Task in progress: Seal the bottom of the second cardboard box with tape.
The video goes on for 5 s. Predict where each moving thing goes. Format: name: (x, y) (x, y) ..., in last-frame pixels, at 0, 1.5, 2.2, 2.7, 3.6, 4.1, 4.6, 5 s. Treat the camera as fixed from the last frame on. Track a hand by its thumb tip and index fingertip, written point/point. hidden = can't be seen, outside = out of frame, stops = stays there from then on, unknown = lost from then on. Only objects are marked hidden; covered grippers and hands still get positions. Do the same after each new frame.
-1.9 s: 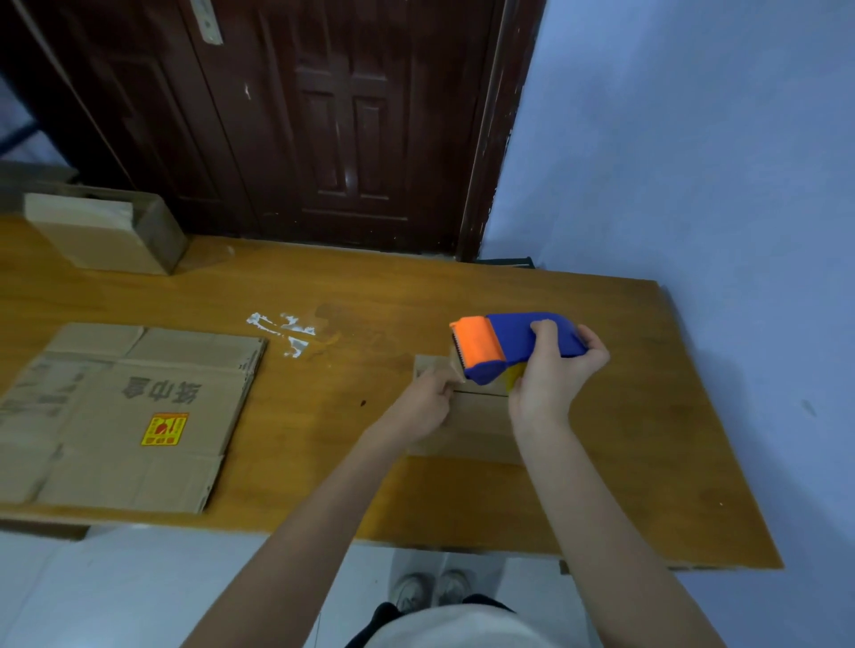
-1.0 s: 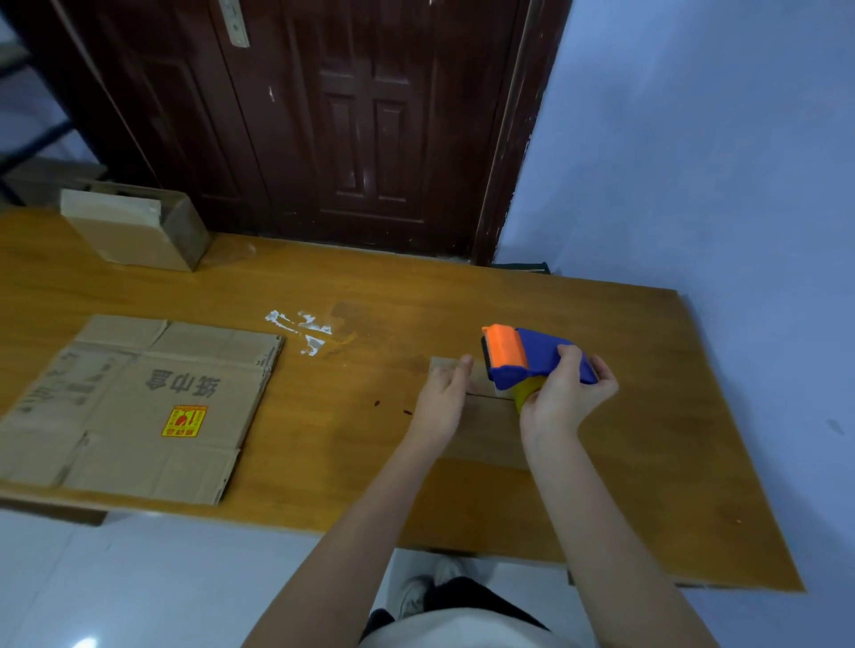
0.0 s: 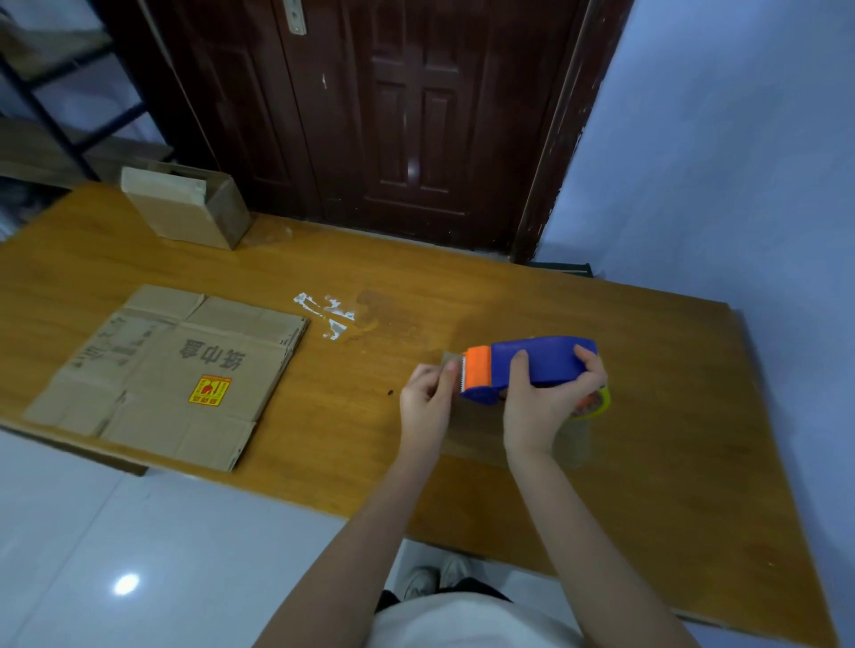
blue and orange tape dispenser: (532, 373) (509, 379) (510, 378) (509, 380) (516, 372) (533, 375) stops
left hand: (450, 365)/(463, 387) (430, 368)/(437, 387) (432, 371)/(430, 387) (414, 387)/(415, 383) (462, 407)/(451, 379) (471, 411)/(456, 383) (481, 419)/(480, 386) (486, 411)/(481, 390)
right hand: (523, 349)/(578, 345) (480, 364)/(514, 353) (483, 366)/(509, 358) (483, 367)/(511, 360) (501, 354)/(546, 349) (523, 354)/(575, 346) (524, 361)/(570, 361) (523, 363)/(566, 353)

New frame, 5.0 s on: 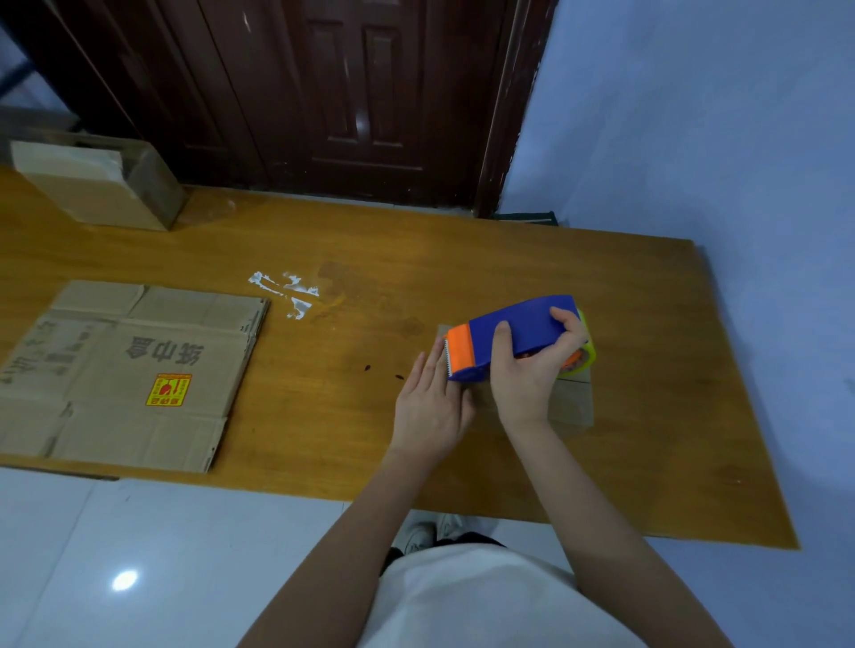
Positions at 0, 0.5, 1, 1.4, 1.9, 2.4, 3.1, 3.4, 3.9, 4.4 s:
blue and orange tape dispenser: (518, 337) (616, 321) (658, 343) (656, 355) (645, 367) (554, 321) (555, 324) (601, 323) (622, 333) (663, 303)
small closed cardboard box: (514, 381) (514, 381) (514, 381) (538, 389) (543, 379) (469, 353) (465, 367) (463, 369) (469, 360) (472, 357)
left hand: (470, 378)/(462, 356) (441, 372)/(434, 351) (471, 385)/(459, 348) (475, 383)/(471, 347) (494, 386)/(486, 346) (464, 380)/(439, 337) (502, 383)/(464, 319) (503, 383)/(466, 317) (503, 383)/(481, 323) (504, 385)/(466, 317)
right hand: (504, 325)/(547, 310) (602, 303)/(677, 288) (625, 322)/(697, 303) (612, 338)/(675, 318) (600, 352)/(646, 333) (514, 315)/(547, 290) (551, 307)/(587, 308) (611, 301)/(652, 306) (602, 317)/(634, 307) (648, 287)/(698, 280)

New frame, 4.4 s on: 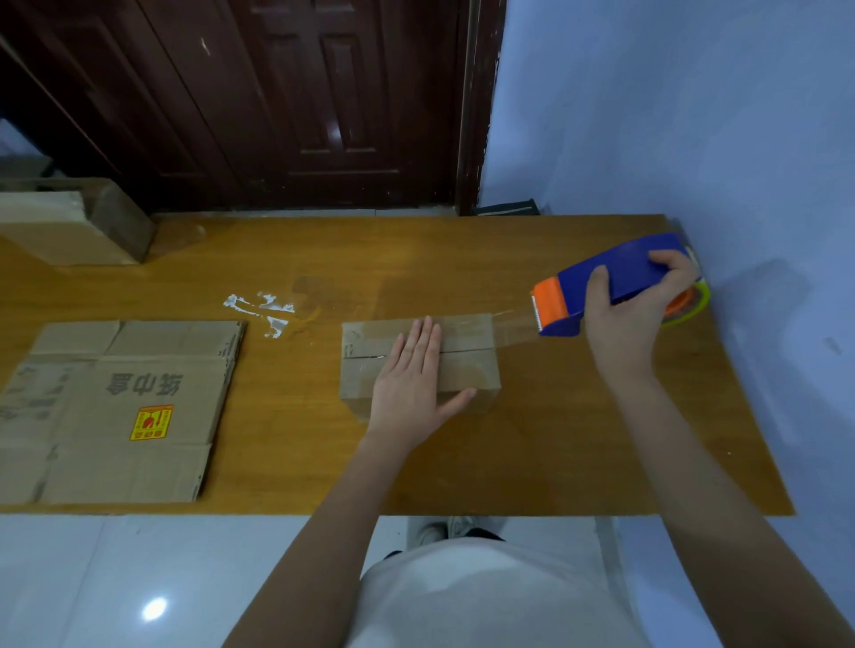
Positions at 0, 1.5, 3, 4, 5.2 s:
blue and orange tape dispenser: (619, 286) (553, 318) (561, 348) (580, 390) (575, 375)
small closed cardboard box: (419, 363) (420, 366) (413, 370) (404, 348) (408, 382)
left hand: (475, 384)/(433, 319) (498, 383)/(489, 331) (503, 387)/(509, 345) (489, 359)/(476, 295) (541, 421)/(525, 354)
right hand: (602, 271)/(648, 259) (525, 310)/(547, 290) (538, 325)/(558, 299) (569, 354)/(605, 323) (567, 333)/(613, 317)

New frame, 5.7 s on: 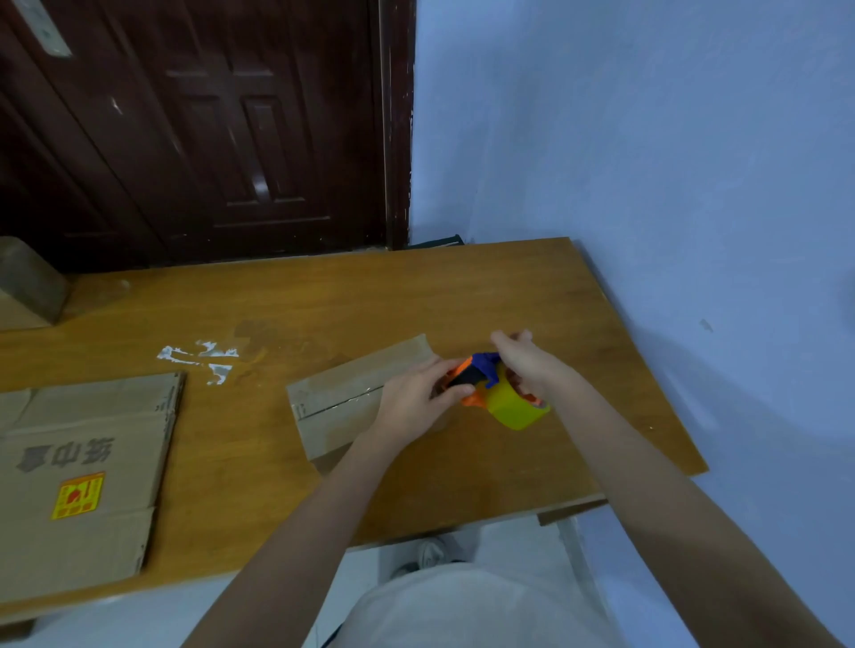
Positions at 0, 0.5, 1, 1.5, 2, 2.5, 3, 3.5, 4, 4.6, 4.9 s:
blue and orange tape dispenser: (502, 390) (498, 407) (504, 408) (507, 409) (537, 410) (531, 418) (531, 409) stops
small closed cardboard box: (365, 399) (365, 399) (365, 399) (365, 399) (365, 399) (365, 399) (365, 399) (365, 399) (369, 396) (393, 392) (414, 363)
left hand: (472, 382)/(465, 355) (483, 366)/(470, 385) (487, 371)/(474, 394) (476, 372)/(468, 395) (458, 369)/(468, 373) (461, 372)/(473, 377) (459, 373)/(469, 378) (428, 365)/(443, 350) (395, 350)/(407, 337) (371, 380)/(352, 350) (407, 399)/(381, 366)
right hand: (488, 331)/(512, 337) (480, 394)/(488, 368) (486, 361)/(489, 383) (485, 365)/(497, 409) (505, 352)/(519, 396) (508, 366)/(509, 391) (510, 361)/(513, 365) (499, 324)/(507, 335) (426, 390)/(441, 374) (396, 411)/(449, 366) (434, 374)/(451, 340)

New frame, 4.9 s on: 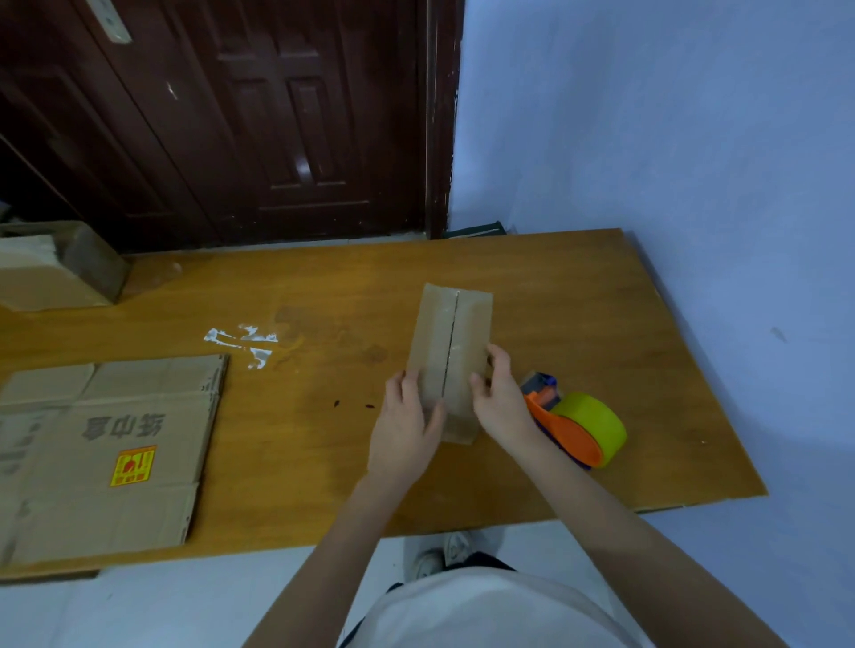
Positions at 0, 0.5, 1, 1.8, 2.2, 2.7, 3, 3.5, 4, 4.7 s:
blue and orange tape dispenser: (573, 421) (573, 421) (573, 420) (572, 418) (595, 393) (566, 390) (557, 363) (544, 346) (538, 330) (523, 319)
small closed cardboard box: (449, 361) (461, 349) (484, 346) (464, 348) stops
left hand: (441, 398)/(415, 363) (457, 412)/(433, 363) (468, 416)/(465, 363) (455, 403)/(463, 393) (456, 387)/(474, 360) (485, 393)/(494, 351) (497, 391)/(494, 358) (484, 384)/(473, 383) (475, 354)/(478, 366) (451, 333)/(466, 354)
right hand: (469, 374)/(488, 339) (543, 379)/(559, 344) (560, 451)/(614, 401) (573, 457)/(609, 418) (602, 439)/(636, 395) (589, 437)/(605, 378) (612, 383)/(593, 376) (557, 360)/(607, 310) (536, 324)/(557, 300) (491, 326)/(538, 292)

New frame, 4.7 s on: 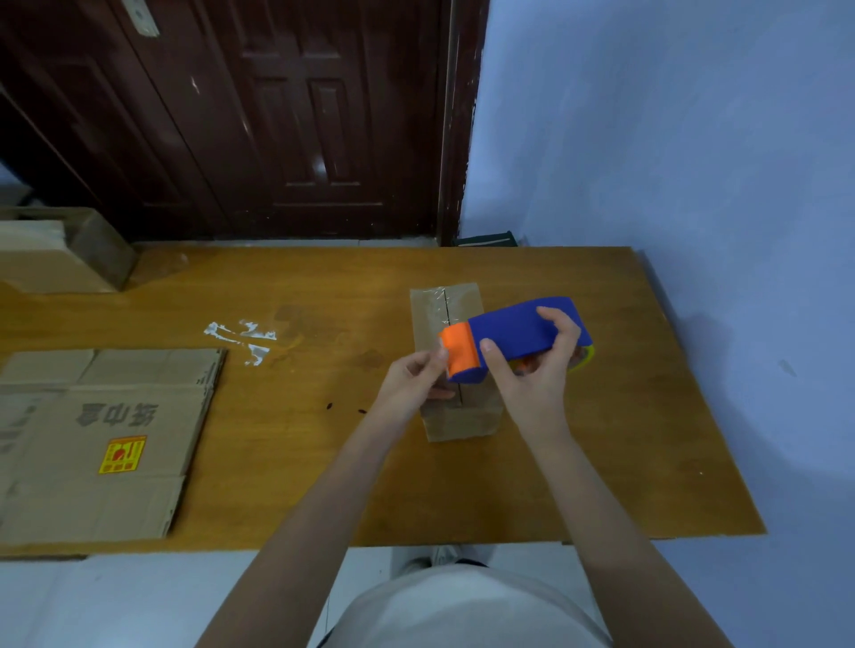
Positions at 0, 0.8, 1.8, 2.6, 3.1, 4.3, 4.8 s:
blue and orange tape dispenser: (516, 337) (523, 340) (566, 345) (536, 383) (540, 380) (554, 374) (541, 372)
left hand: (444, 344)/(459, 366) (451, 341)/(454, 370) (463, 352)/(458, 382) (443, 363)/(444, 393) (445, 383)/(450, 398) (440, 380)/(446, 405) (455, 393)/(439, 404)
right hand: (484, 341)/(534, 309) (513, 330)/(565, 323) (582, 333)/(618, 343) (511, 384)/(559, 354) (518, 377)/(566, 348) (540, 362)/(594, 342) (520, 370)/(568, 345)

